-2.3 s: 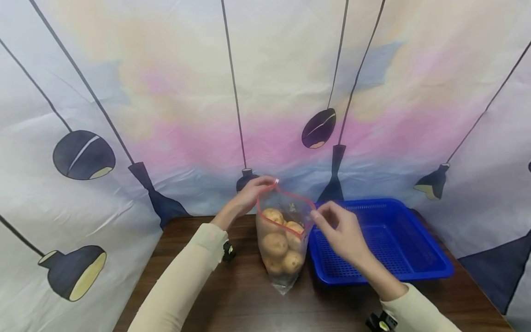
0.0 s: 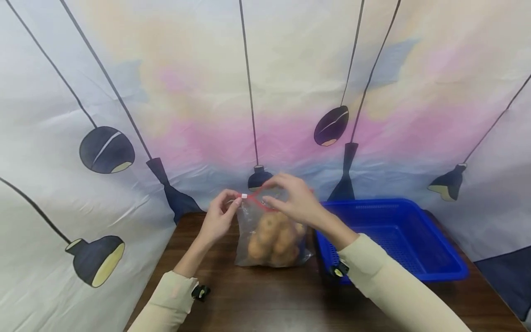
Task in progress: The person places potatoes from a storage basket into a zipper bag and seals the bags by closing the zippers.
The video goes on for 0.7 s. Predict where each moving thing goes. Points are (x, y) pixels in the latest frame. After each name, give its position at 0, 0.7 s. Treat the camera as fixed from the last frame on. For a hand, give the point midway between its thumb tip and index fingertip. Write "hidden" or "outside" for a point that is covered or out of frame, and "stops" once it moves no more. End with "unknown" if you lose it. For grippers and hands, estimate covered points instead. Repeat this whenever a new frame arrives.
right hand: (256, 194) (237, 200)

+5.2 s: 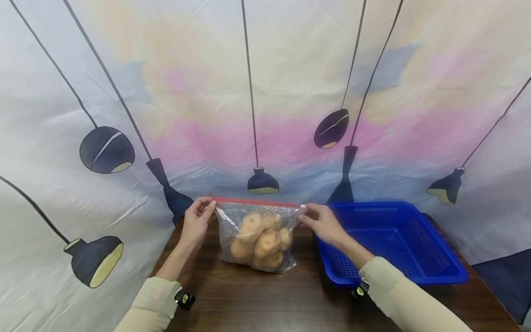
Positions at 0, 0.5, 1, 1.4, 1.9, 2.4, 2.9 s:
clear zipper bag of potatoes with red seal: (259, 235) (258, 236) (258, 235) (257, 236) (259, 244) (253, 257) (254, 258)
yellow potato: (251, 226) (250, 227) (252, 225) (252, 226) (251, 224) (246, 236) (244, 238)
left hand: (208, 203) (222, 220) (227, 223) (225, 222) (225, 219) (224, 228) (225, 233)
right hand: (290, 215) (288, 217) (281, 225) (278, 232) (281, 226) (274, 237) (276, 241)

